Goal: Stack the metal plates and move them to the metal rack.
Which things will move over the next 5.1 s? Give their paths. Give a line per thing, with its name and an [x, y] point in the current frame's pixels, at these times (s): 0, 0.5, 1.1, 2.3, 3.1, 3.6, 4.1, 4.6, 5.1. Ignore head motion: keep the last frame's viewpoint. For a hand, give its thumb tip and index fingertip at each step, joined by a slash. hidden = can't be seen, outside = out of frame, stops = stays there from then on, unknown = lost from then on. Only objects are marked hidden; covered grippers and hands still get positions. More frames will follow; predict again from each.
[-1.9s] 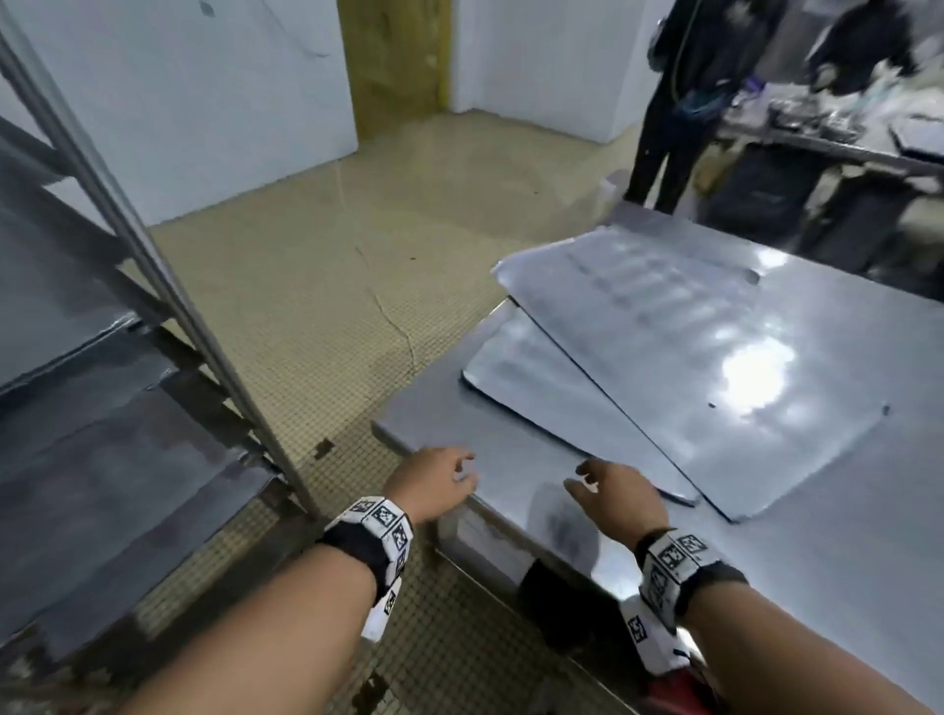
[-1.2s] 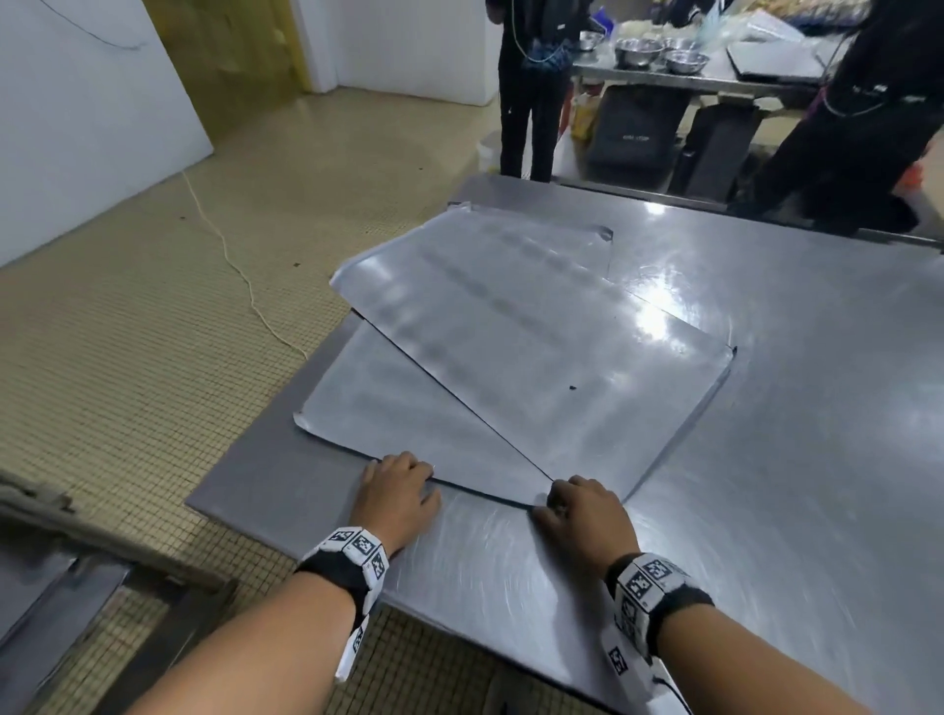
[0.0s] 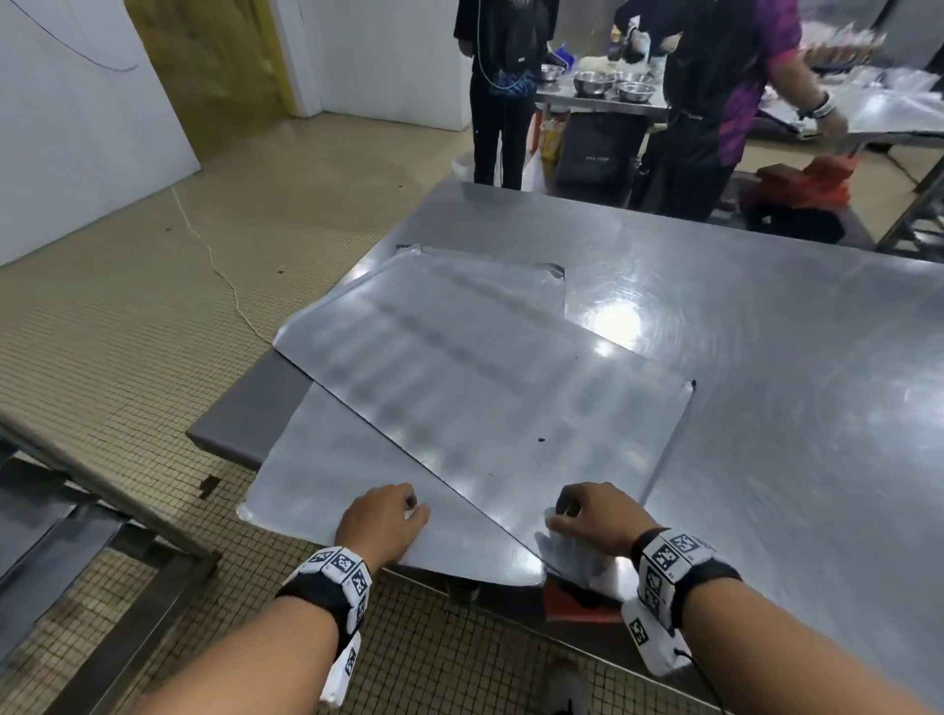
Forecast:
metal plate with a dark spot: [481, 391] [510, 381] [499, 377] [407, 395] [419, 390] [417, 389] [408, 426] [395, 444] [395, 428]
plain metal plate: [391, 457] [384, 473] [364, 475] [486, 299] [486, 299] [486, 299] [518, 354] [521, 364] [521, 352]
left hand: [428, 502]/[415, 506] [430, 511]/[376, 473] [433, 512]/[383, 476] [325, 491]/[339, 485] [316, 422]/[292, 432] [319, 402]/[299, 411] [309, 383]/[275, 386] [298, 423]/[289, 426] [308, 404]/[299, 409]
right hand: [546, 519]/[557, 518] [602, 514]/[587, 463] [589, 547]/[560, 490] [451, 481]/[462, 495] [473, 341]/[486, 325] [471, 340]/[490, 312] [505, 391]/[532, 361] [517, 431]/[544, 415] [512, 401]/[545, 377]

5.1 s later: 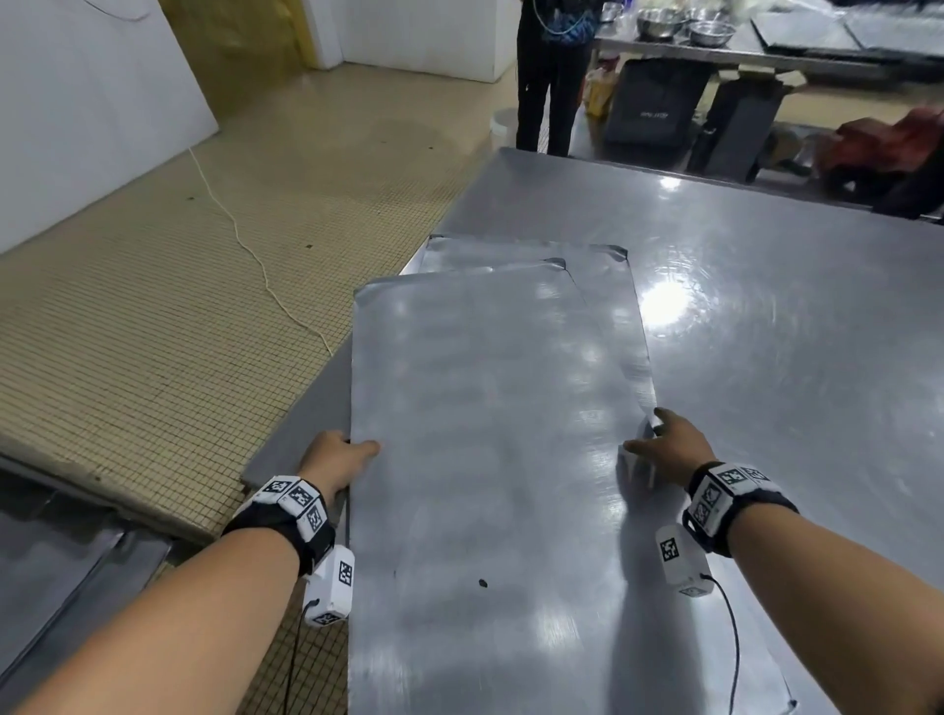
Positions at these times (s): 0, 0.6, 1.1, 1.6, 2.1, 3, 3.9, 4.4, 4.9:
metal plate with a dark spot: [491, 486] [508, 415] [521, 389] [518, 388] [513, 395] [596, 448] [620, 561] [581, 541] [584, 586]
plain metal plate: [612, 369] [509, 425] [521, 411] [519, 410] [519, 401] [569, 422] [572, 495] [556, 485] [563, 521]
left hand: [382, 448]/[370, 452] [402, 383]/[376, 358] [419, 350]/[413, 342] [403, 383]/[372, 385] [376, 482]/[351, 496] [577, 704]/[533, 646] outside [465, 713]/[406, 658] outside/[376, 688]
right hand: [623, 445]/[657, 412] [640, 418]/[663, 381] [642, 393]/[652, 369] [649, 424]/[654, 418] [674, 536]/[676, 540] [696, 706]/[702, 653] outside outside outside

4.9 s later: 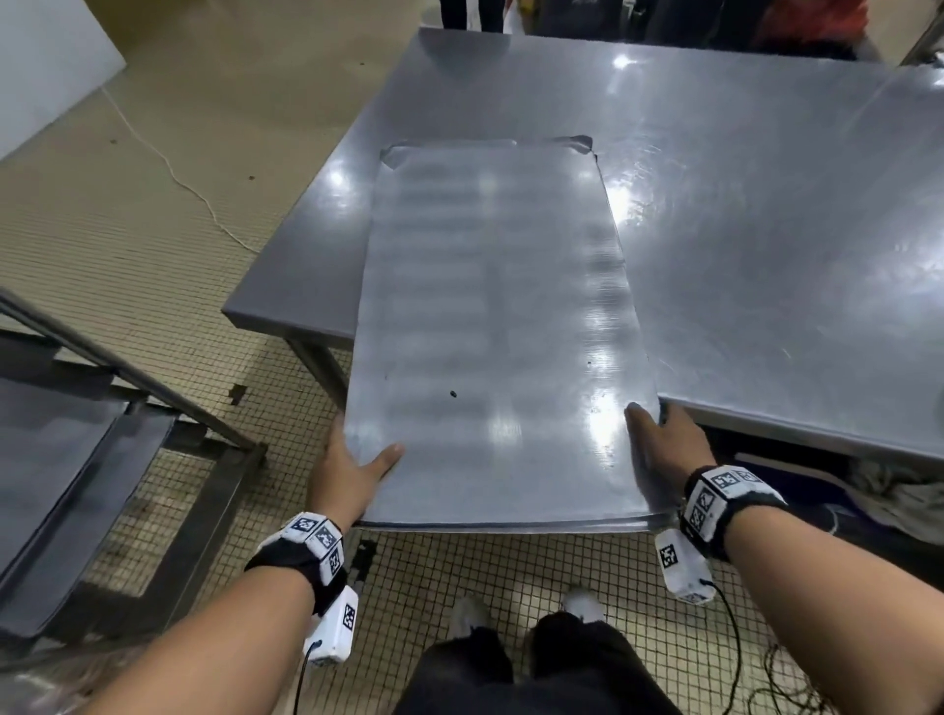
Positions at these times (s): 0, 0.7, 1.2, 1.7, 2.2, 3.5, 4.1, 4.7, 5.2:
metal plate with a dark spot: [497, 315] [493, 318] [500, 327] [508, 303] [407, 318] outside outside outside outside
plain metal plate: [497, 321] [494, 323] [499, 333] [509, 311] [414, 328] outside outside outside outside
left hand: [407, 444]/[355, 416] [373, 406]/[357, 414] [374, 412]/[358, 427] [379, 405]/[364, 421] [266, 567]/[222, 607] outside outside outside outside
right hand: [633, 407]/[646, 409] [640, 418]/[648, 428] [654, 415]/[661, 424] [679, 330]/[696, 361] [610, 276]/[603, 266] [282, 373]/[309, 351] [208, 371]/[241, 346] [108, 360]/[145, 319] [42, 348]/[97, 309]

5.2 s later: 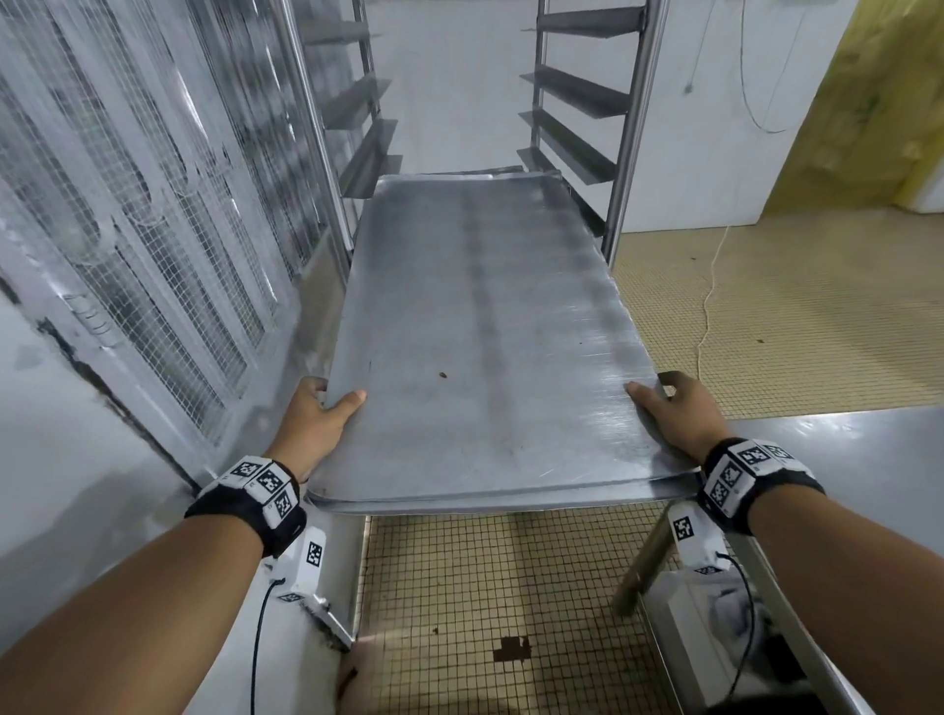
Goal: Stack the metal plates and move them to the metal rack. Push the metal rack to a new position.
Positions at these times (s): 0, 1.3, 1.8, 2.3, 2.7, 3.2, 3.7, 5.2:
metal plate with a dark spot: [485, 317] [483, 256] [481, 262] [479, 263] [477, 233] [479, 194] [477, 170] [476, 135]
plain metal plate: [485, 324] [485, 261] [482, 269] [480, 268] [477, 237] [482, 196] [480, 171] hidden
tall metal tray rack: [465, 162] [465, 162] [465, 162] [465, 162] [465, 162] [465, 162] [465, 162] outside
left hand: [362, 390]/[335, 387] [391, 310]/[351, 298] [421, 399]/[391, 322] [458, 400]/[445, 338] [468, 343]/[450, 315] [461, 271]/[443, 272] [441, 216]/[415, 210] outside/[291, 22]
right hand: [627, 380]/[656, 379] [599, 291]/[619, 286] [581, 384]/[598, 330] [546, 388]/[555, 339] [517, 337]/[530, 323] [512, 268]/[513, 264] [524, 210]/[529, 207] outside/[651, 20]

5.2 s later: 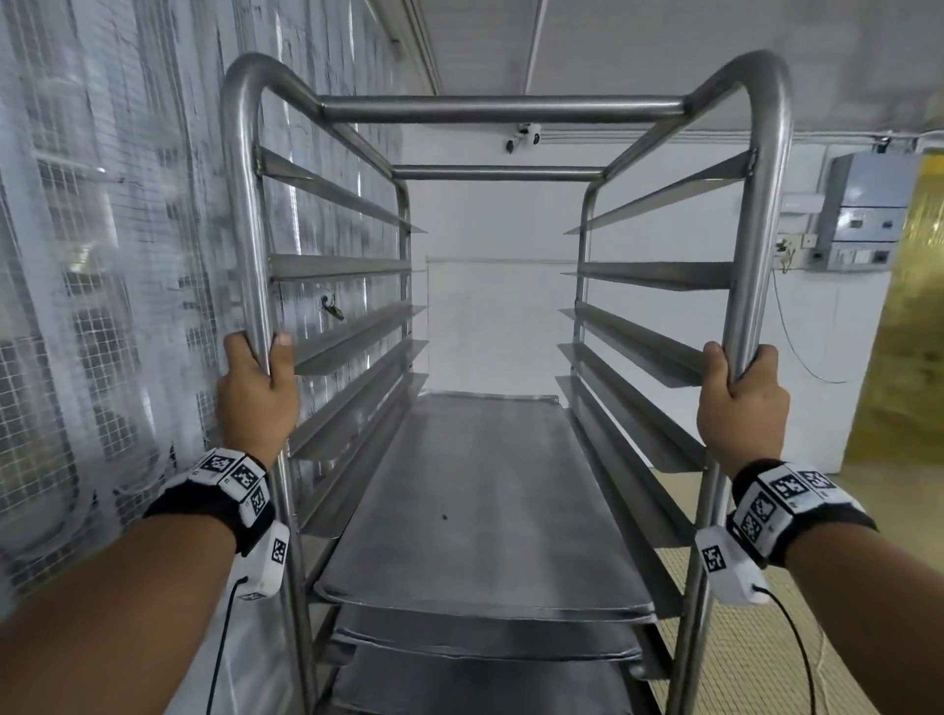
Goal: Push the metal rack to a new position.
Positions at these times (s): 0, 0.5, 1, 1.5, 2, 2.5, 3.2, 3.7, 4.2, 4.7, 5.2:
metal plate with a dark spot: [487, 486] [484, 459] [471, 419] [473, 393] [484, 369] [482, 353] [485, 338] [498, 328] [495, 323] [488, 318] [490, 315]
tall metal tray rack: [494, 427] [495, 412] [495, 392] [488, 377] [489, 362] [490, 350] [496, 340] [502, 331] [502, 325] [498, 321] [496, 320]
left hand: [283, 334]/[259, 353] [313, 330]/[294, 345] [345, 315]/[328, 322] [361, 306]/[345, 313] [392, 300]/[375, 304] [406, 294]/[393, 298] [425, 291]/[416, 295] [447, 289]/[438, 293] stops
right hand: [720, 346]/[739, 373] [687, 334]/[708, 352] [641, 323]/[661, 339] [606, 314]/[622, 327] [591, 305]/[603, 315] [573, 300]/[583, 310] [562, 295]/[570, 303] [567, 290]/[574, 297] [558, 288]/[564, 295] [546, 288]/[551, 295] [544, 289]/[547, 295]

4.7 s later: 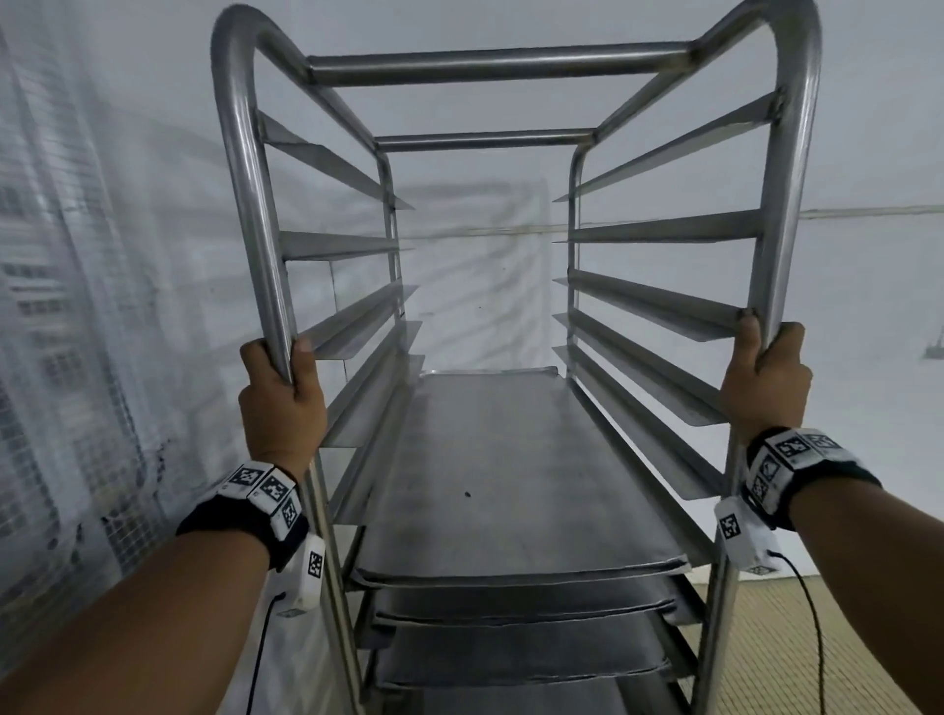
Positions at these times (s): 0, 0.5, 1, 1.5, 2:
metal plate with a dark spot: [504, 460] [503, 421] [511, 407] [510, 398] [516, 398]
tall metal tray rack: [509, 395] [505, 371] [509, 359] [508, 353] [518, 354]
left hand: [299, 342]/[279, 355] [321, 325]/[301, 343] [338, 319]/[322, 337] [344, 315]/[328, 333] [360, 316]/[342, 329]
right hand: [758, 321]/[767, 350] [705, 317]/[715, 336] [686, 311]/[695, 326] [677, 307]/[686, 322] [689, 304]/[698, 319]

